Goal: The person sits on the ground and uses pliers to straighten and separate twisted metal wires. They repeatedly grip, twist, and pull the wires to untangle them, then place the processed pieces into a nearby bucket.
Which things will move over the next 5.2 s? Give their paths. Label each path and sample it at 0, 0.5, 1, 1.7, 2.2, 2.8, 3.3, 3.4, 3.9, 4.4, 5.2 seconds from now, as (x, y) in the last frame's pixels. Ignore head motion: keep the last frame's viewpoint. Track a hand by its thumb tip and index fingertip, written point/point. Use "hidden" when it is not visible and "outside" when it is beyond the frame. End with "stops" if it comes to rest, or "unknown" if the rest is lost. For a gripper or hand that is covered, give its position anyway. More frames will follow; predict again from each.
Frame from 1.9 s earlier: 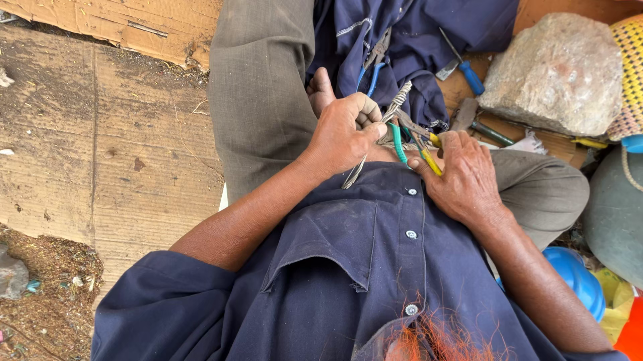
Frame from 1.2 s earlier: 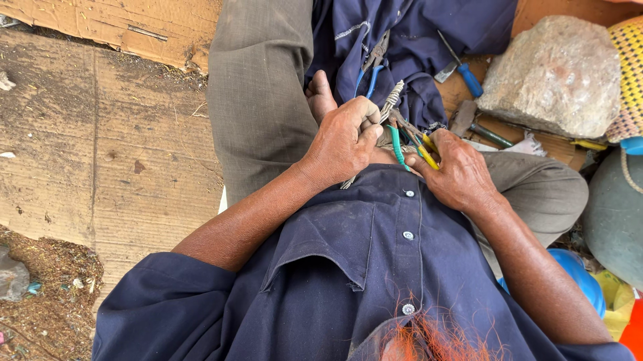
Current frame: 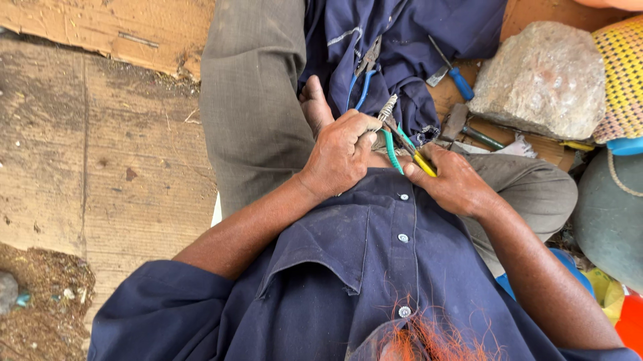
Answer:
twisted metal wire bundle: (378, 122) (369, 126) (365, 128) (384, 154) (366, 144) (393, 125) (401, 124) (401, 125) (405, 121) (405, 130) (349, 109)
yellow-handled cutting pliers: (413, 151) (409, 151) (408, 153) (452, 169) (470, 167) (458, 163) (450, 160) (450, 161) (445, 158) (445, 165) (445, 87)
left hand: (373, 132)/(378, 125) (368, 134)/(374, 125) (364, 134)/(371, 125) (378, 146)/(383, 144) (372, 151)/(374, 149) (391, 129)/(401, 117) (384, 144)/(392, 116) (383, 143)/(392, 114) (395, 134)/(398, 123) (396, 131)/(391, 134) (345, 102)/(354, 108)
right hand: (404, 166)/(418, 157) (401, 164)/(424, 167) (397, 168)/(419, 160) (436, 186)/(434, 195) (435, 181)/(436, 181) (420, 184)/(423, 183) (416, 177)/(417, 180) (415, 179)/(415, 179) (414, 175)/(417, 183) (410, 180)/(422, 178) (414, 96)/(448, 77)

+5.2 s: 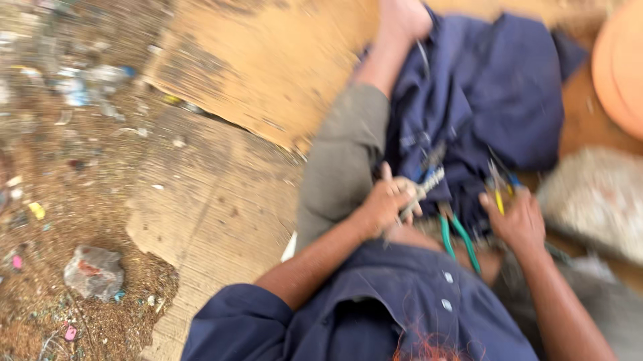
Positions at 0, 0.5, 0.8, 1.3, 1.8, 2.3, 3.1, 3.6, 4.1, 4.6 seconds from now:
twisted metal wire bundle: (417, 196) (401, 190) (417, 209) (433, 214) (431, 208) (439, 205) (441, 206) (441, 205) (447, 200) (450, 199)
yellow-handled cutting pliers: (498, 188) (516, 198) stops
green-handled pliers: (454, 233) (454, 233) (465, 239) (487, 243) (475, 229) (474, 229) (478, 220) (471, 218) stops
left hand: (414, 189)/(421, 195) (407, 175)/(412, 181) (426, 193)/(436, 195) (438, 203)/(456, 203) (434, 201)/(449, 193) (437, 205)/(451, 198) (438, 197)/(458, 198) (438, 197)/(459, 197) (446, 202)/(458, 192) (448, 204)/(458, 192)
right hand: (481, 198)/(518, 187) (475, 207)/(482, 202) (461, 235)/(482, 230) (486, 268)/(498, 261) (484, 280)/(481, 273) (480, 275)/(476, 267) (492, 278)/(485, 270) (488, 276)/(485, 267) (499, 277)/(488, 273) (499, 264)/(482, 273)

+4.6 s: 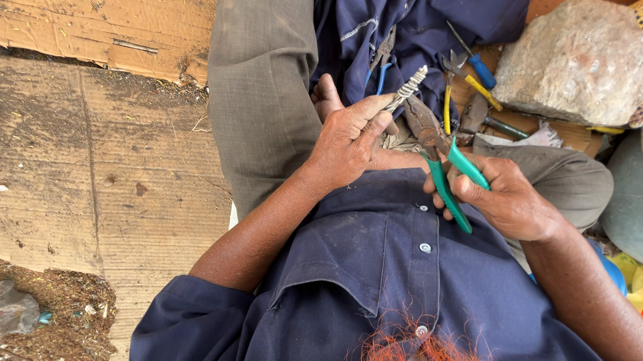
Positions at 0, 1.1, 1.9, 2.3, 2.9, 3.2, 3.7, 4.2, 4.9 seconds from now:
twisted metal wire bundle: (390, 108) (373, 133) (342, 140) (356, 127) (344, 134) (345, 135) (350, 136) (355, 134) (362, 126)
yellow-handled cutting pliers: (462, 85) (462, 85) (462, 85) (462, 85) (456, 83) (456, 84) (458, 91) (498, 131) (414, 151)
green-handled pliers: (441, 155) (434, 175) (441, 183) (452, 122) (408, 143) stops
left hand: (390, 116)/(398, 96) (373, 121)/(371, 127) (344, 119)/(344, 130) (360, 121)/(372, 117) (350, 132)/(372, 116) (349, 133)/(374, 120) (356, 126)/(382, 117) (363, 134)/(386, 112) (371, 129)/(388, 117)
right hand: (456, 181)/(432, 186) (447, 202)/(430, 204) (461, 208)/(461, 214) (438, 146)/(452, 147) (435, 126)/(464, 98) (445, 119)/(466, 92) (451, 125)/(471, 95) (504, 148)/(482, 139) (414, 170)/(415, 154)

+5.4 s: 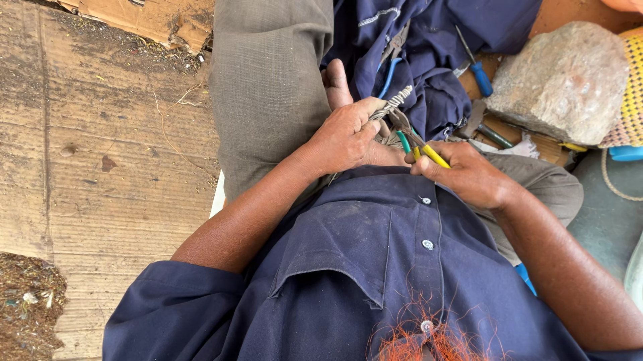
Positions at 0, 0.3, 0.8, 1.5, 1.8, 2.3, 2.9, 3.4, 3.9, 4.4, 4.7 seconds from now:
twisted metal wire bundle: (378, 114) (380, 111) (384, 107) (387, 110) (387, 109) (378, 114) (361, 114) (345, 92) (383, 116) (411, 109) (374, 110)
yellow-handled cutting pliers: (419, 146) (420, 146) (420, 141) (427, 148) (426, 148) (423, 144) (436, 157) (577, 190) stops
left hand: (377, 122)/(389, 114) (374, 120)/(381, 116) (379, 121)/(382, 109) (379, 129)/(384, 113) (380, 128)/(386, 108) (382, 113)/(402, 105) (364, 104)/(380, 92) (347, 72)/(340, 64) (386, 94)/(373, 93) (421, 93)/(419, 99) (383, 103)/(385, 98)
right hand: (417, 162)/(412, 168) (421, 152)/(412, 167) (429, 148)/(415, 171) (439, 148)/(420, 179) (431, 152)/(425, 182) (422, 156)/(412, 164) (414, 162)/(430, 138) (411, 169)/(414, 153) (414, 158)/(420, 151) (433, 154)/(435, 149) (411, 151)/(410, 158)

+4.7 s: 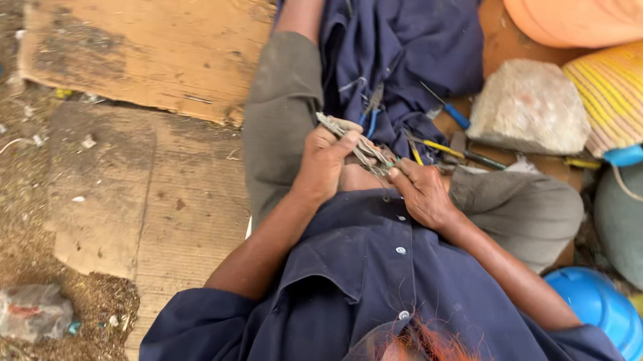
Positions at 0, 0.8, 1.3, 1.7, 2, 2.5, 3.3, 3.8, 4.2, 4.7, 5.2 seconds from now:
twisted metal wire bundle: (357, 143) (362, 149) (379, 151) (390, 137) (383, 133) (393, 139) (400, 132) (405, 139) (409, 139) (406, 155) (400, 162)
left hand: (356, 135)/(359, 133) (357, 124)/(377, 127) (380, 144)/(387, 162) (384, 124)/(404, 141) (377, 120)/(399, 135) (391, 129)/(410, 145) (389, 118)/(416, 137) (397, 126)/(408, 150) (403, 131)/(409, 125) (405, 139)/(407, 145) (405, 148)/(405, 156)
right hand: (398, 173)/(402, 181) (395, 173)/(391, 188) (435, 161)/(437, 178) (500, 123)/(444, 157) (500, 135)/(434, 137) (412, 163)/(398, 160) (432, 152)/(426, 128) (409, 140)/(410, 134) (409, 140)/(416, 137) (413, 163)/(420, 150) (433, 179)/(422, 160)

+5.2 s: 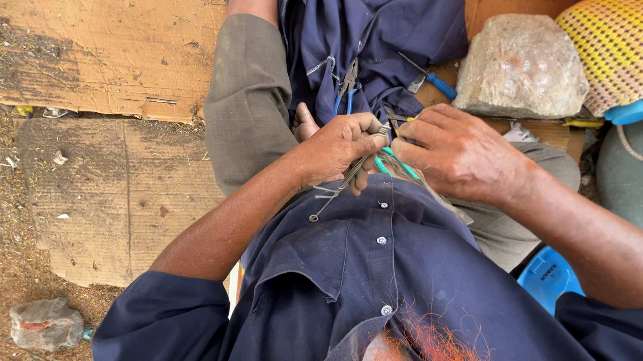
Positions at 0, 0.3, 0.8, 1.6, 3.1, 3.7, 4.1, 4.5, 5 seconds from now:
twisted metal wire bundle: (378, 152) (357, 143) (357, 126) (346, 125) (342, 138) (333, 149) (332, 146) (346, 143) (351, 147)
left hand: (383, 136)/(385, 144) (366, 123)/(368, 129) (351, 106)/(356, 107) (333, 103)/(342, 108) (351, 132)/(350, 134) (341, 149)/(338, 148) (336, 139)/(337, 139) (352, 133)/(353, 128) (360, 147)/(366, 131)
right hand: (414, 168)/(398, 149) (413, 165)/(412, 153) (519, 40)/(507, 46) (446, 138)/(452, 125) (422, 143)/(421, 134) (408, 162)/(408, 161) (413, 168)/(407, 176) (412, 161)/(399, 158) (414, 177)/(402, 165)

